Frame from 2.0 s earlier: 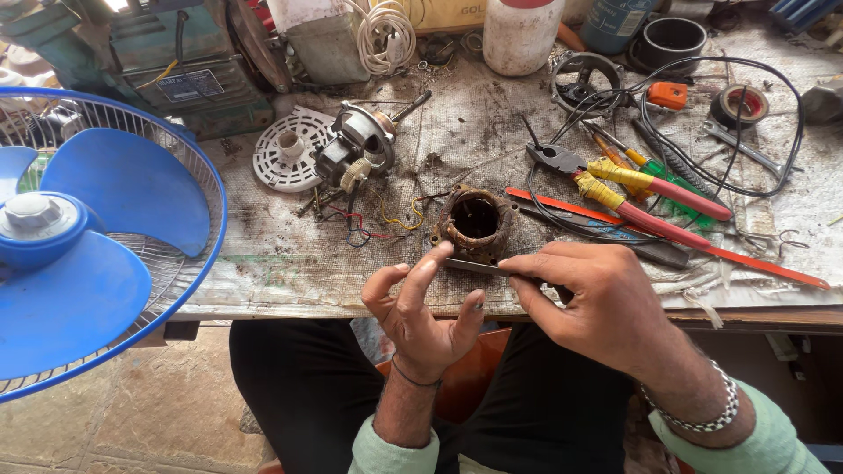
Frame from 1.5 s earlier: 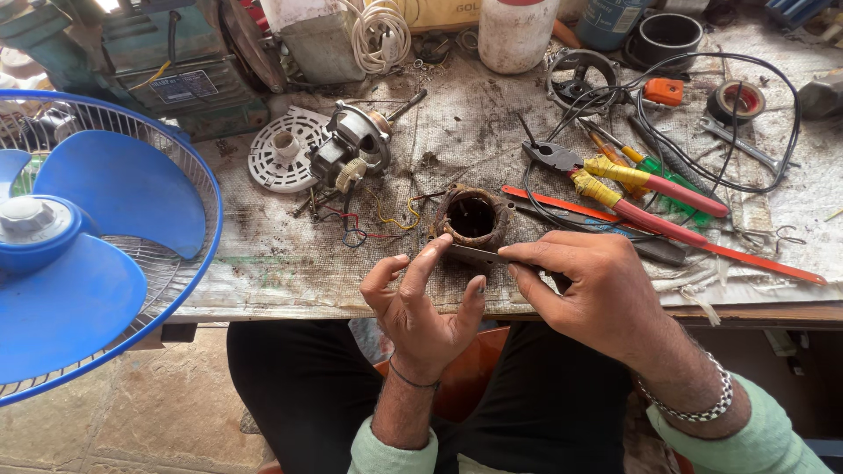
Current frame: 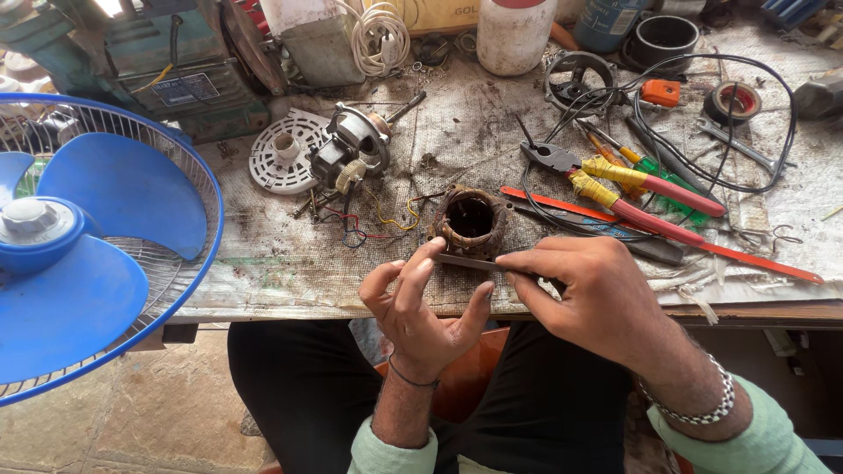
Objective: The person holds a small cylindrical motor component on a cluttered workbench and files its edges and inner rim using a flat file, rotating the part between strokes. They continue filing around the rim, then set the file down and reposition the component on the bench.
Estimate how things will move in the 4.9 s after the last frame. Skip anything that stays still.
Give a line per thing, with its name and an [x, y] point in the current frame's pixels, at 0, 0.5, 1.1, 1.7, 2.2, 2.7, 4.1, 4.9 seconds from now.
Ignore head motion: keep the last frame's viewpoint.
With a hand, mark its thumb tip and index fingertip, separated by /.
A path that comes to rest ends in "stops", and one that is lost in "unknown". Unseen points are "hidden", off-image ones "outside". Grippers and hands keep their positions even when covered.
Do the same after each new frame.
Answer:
flat metal file: [502, 269] [503, 259] [503, 261] [499, 268] [496, 259] [492, 257] [490, 267] [495, 250]
left hand: [487, 281]/[432, 261] [489, 276]/[440, 252] [489, 273]/[441, 253] [492, 282]/[430, 273] [487, 271]/[437, 252] [482, 267]/[435, 246] [498, 285]/[443, 266] [425, 275]/[400, 256]
right hand: [514, 283]/[505, 263] [508, 272]/[500, 252] [507, 274]/[499, 256] [510, 280]/[502, 263] [500, 272]/[491, 252] [499, 271]/[484, 251] [503, 278]/[491, 261] [512, 262]/[500, 242]

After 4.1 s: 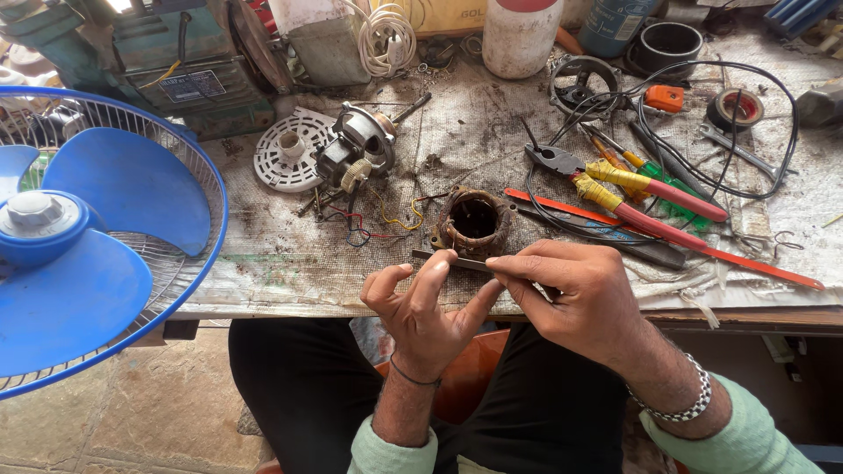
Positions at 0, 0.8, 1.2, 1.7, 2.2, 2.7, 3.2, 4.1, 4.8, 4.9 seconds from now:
flat metal file: [493, 269] [494, 249] [487, 251] [483, 254] [487, 249] [485, 259] [573, 191] [546, 184] stops
left hand: [499, 287]/[445, 267] [427, 275]/[402, 256] [397, 268]/[403, 255] [396, 268]/[402, 258] [400, 264]/[404, 257] [393, 267]/[398, 260] [360, 284]/[352, 275] [329, 277]/[293, 282] [374, 241]/[318, 202] [360, 230]/[343, 197]
right hand: [505, 279]/[494, 262] [514, 264]/[503, 244] [507, 269]/[495, 247] [507, 272]/[490, 252] [509, 267]/[495, 246] [506, 273]/[494, 257] [573, 206]/[566, 180] [505, 273]/[542, 191] [515, 276]/[532, 176] [512, 276]/[531, 177]

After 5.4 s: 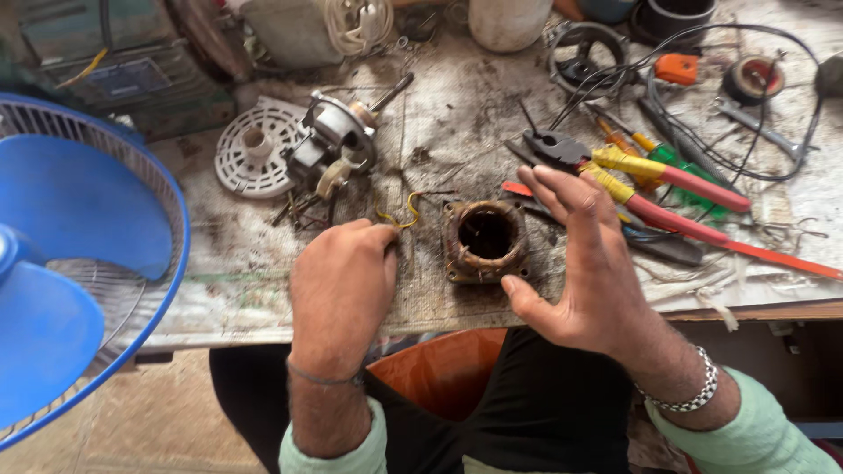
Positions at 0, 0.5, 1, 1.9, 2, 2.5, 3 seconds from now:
thin red lead wire: [390, 237] [356, 236] [369, 246] [372, 271] [374, 267] stops
left hand: [395, 247]/[394, 238] [443, 304]/[446, 279] [468, 341]/[466, 316] [447, 308]/[462, 292] [456, 304]/[472, 290] [446, 308]/[469, 289] [433, 308]/[458, 294]
right hand: [513, 284]/[545, 175] [493, 303]/[527, 241] [508, 299]/[516, 293] [507, 278]/[523, 171] [505, 282]/[523, 164] [518, 290]/[548, 187] [521, 275]/[532, 182]

